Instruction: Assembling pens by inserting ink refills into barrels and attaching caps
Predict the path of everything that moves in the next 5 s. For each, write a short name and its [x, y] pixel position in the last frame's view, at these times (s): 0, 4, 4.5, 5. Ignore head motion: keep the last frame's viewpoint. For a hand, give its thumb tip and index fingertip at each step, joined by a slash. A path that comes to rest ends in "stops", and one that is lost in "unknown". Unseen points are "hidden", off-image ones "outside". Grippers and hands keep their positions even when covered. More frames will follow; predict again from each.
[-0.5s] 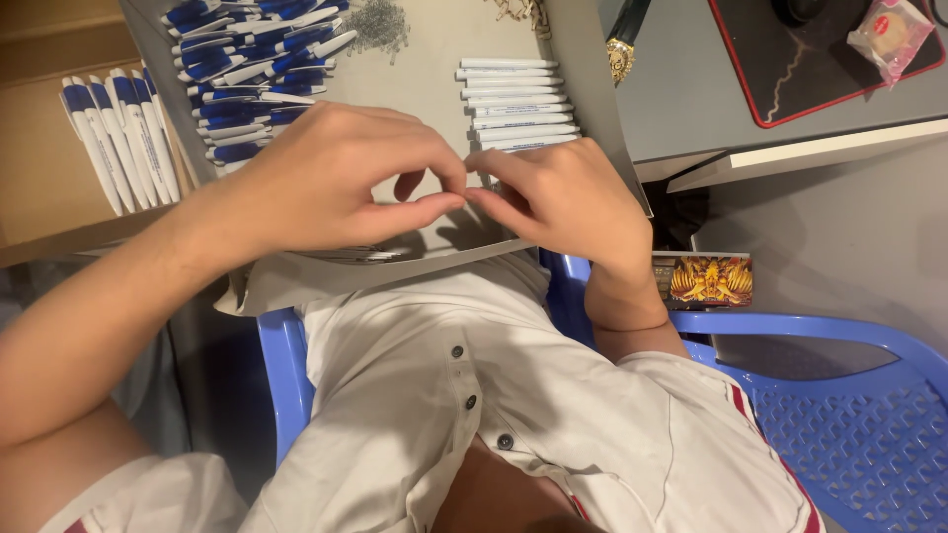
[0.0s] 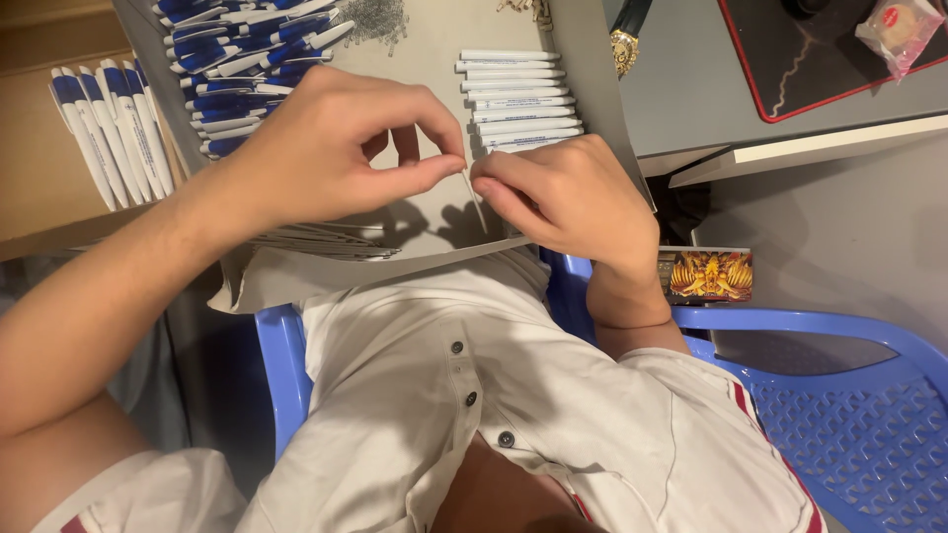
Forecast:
thin white ink refill: [477, 204] [501, 157] stops
small metal spring: hidden [427, 29] [459, 105] [460, 107]
left hand: [455, 159]/[454, 161] [426, 12]/[428, 35] [452, 93]/[467, 71] [451, 97]/[466, 78]
right hand: [488, 177]/[506, 191] [498, 151]/[505, 159] stops

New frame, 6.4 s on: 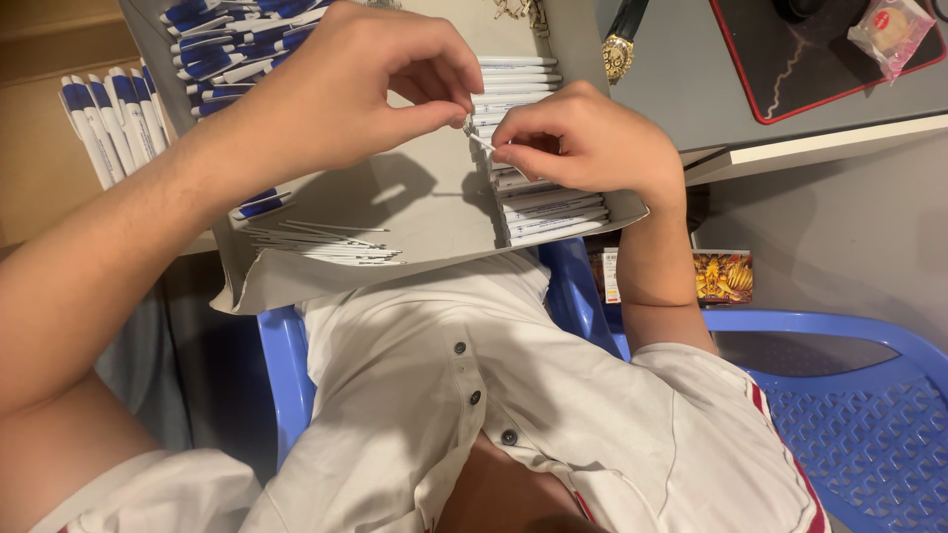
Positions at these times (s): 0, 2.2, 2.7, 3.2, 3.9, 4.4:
thin white ink refill: [501, 154] hidden hidden [523, 56] [458, 180] [457, 186]
small metal spring: [468, 127] hidden hidden hidden [428, 180] [427, 185]
white pen barrel: [514, 61] [506, 65] [489, 57] [454, 90] [354, 183] [389, 189]
left hand: [461, 117]/[471, 99] [441, 79]/[469, 57] [437, 55]/[446, 46] unknown

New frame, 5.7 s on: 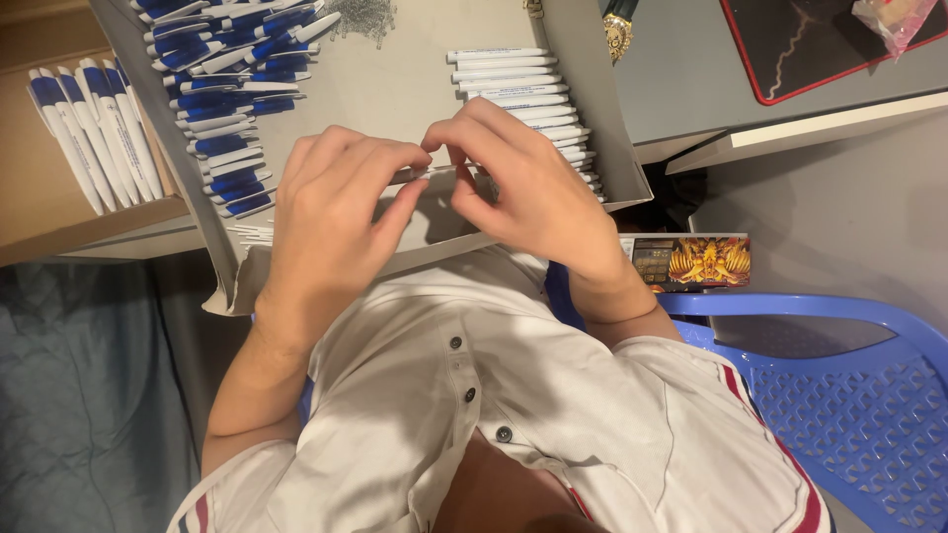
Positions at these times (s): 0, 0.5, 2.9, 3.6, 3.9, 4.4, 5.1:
small brown pen clicker piece: hidden hidden hidden hidden [404, 133] [393, 151] [388, 146]
left hand: [419, 174]/[419, 166] [419, 167]/[418, 155] [390, 166]/[391, 171] [391, 167]/[391, 167] [398, 164]/[380, 140] stops
right hand: [469, 176]/[431, 151] [444, 165]/[423, 126] unknown

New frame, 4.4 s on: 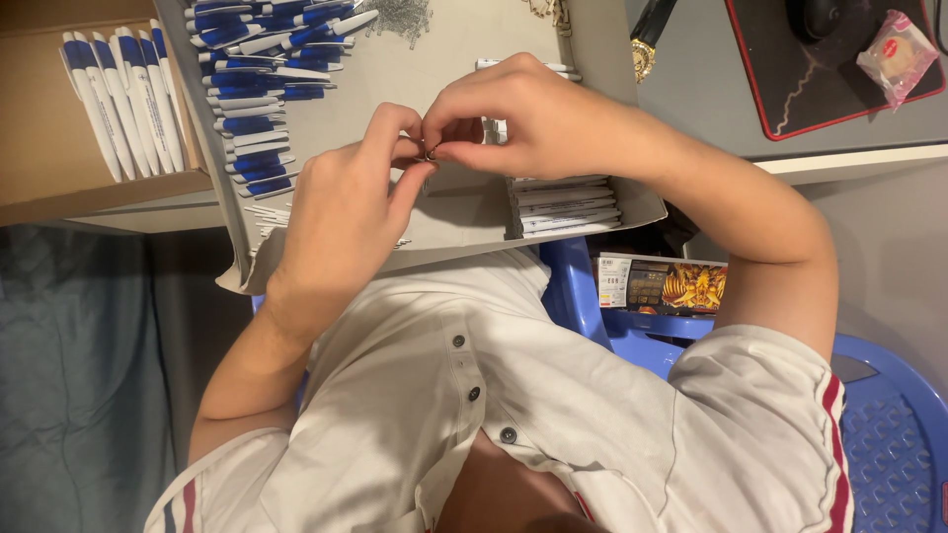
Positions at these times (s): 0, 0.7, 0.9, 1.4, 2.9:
left hand: [426, 166]/[414, 140] [422, 165]/[412, 147] [421, 166]/[414, 155] [426, 167]/[417, 160] [288, 28]/[281, 34]
right hand: [441, 150]/[432, 151] [433, 144]/[424, 140] [434, 146]/[426, 142] [434, 146]/[429, 146] [443, 170]/[439, 158]

